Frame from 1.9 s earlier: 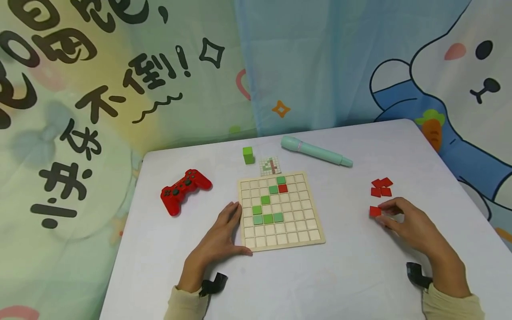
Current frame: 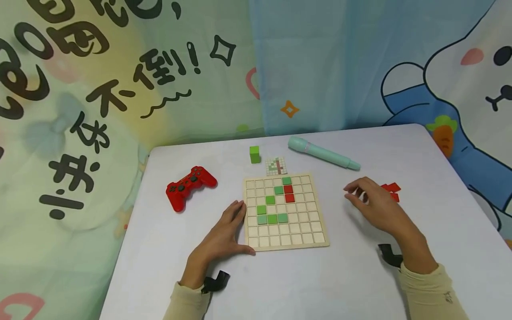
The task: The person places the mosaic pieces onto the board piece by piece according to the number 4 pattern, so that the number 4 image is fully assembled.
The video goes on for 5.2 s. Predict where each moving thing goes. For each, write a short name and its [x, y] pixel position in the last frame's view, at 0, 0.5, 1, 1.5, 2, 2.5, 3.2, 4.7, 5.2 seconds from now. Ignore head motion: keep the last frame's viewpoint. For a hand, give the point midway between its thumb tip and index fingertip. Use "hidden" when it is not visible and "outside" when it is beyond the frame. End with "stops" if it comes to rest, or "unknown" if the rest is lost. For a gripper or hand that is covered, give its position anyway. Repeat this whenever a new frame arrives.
red square mosaic tile: [397, 230] [397, 230] [397, 230] [396, 227] [344, 206] [300, 209] [287, 209] stops
right hand: [350, 195] [400, 227] [403, 230] [401, 226] [352, 209] [308, 208] [296, 209] [381, 198] [388, 201]

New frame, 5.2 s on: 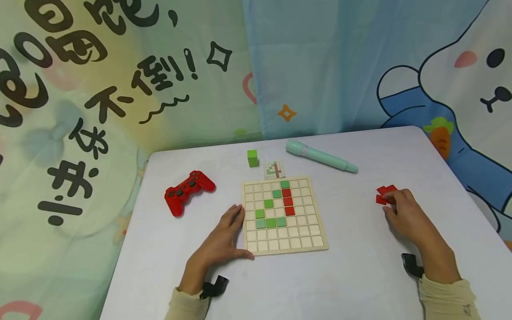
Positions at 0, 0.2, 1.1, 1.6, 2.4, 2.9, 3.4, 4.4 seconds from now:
red square mosaic tile: [381, 200] [381, 200] [379, 202] [341, 204] [291, 220] stops
right hand: [386, 203] [387, 202] [386, 204] [347, 206] [301, 217] [305, 216] [394, 195] [393, 203]

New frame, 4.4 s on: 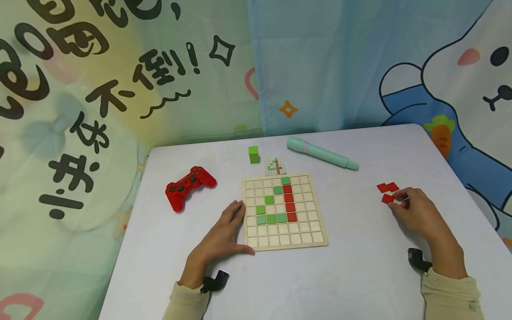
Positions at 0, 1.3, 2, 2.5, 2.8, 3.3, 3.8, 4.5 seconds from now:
red square mosaic tile: [388, 199] [293, 227] stops
red square mosaic tile: [383, 188] [383, 188] [383, 188] [383, 187] [383, 189] [375, 192] [325, 213] [299, 238]
right hand: [394, 200] [301, 227] [353, 194] [386, 188] [386, 189] [377, 194] [329, 214] [305, 238]

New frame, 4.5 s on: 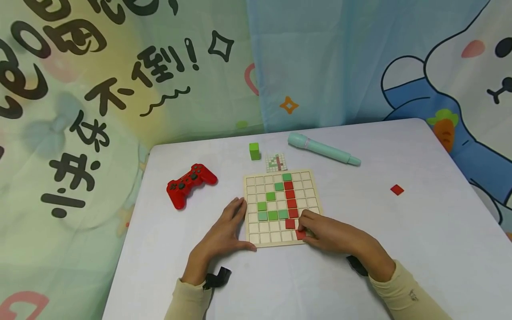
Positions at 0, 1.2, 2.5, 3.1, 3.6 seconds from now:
red square mosaic tile: [397, 189] [397, 189] [397, 190] [324, 204] [306, 213]
right hand: [306, 234] [306, 227] [402, 193] [331, 204] [312, 212]

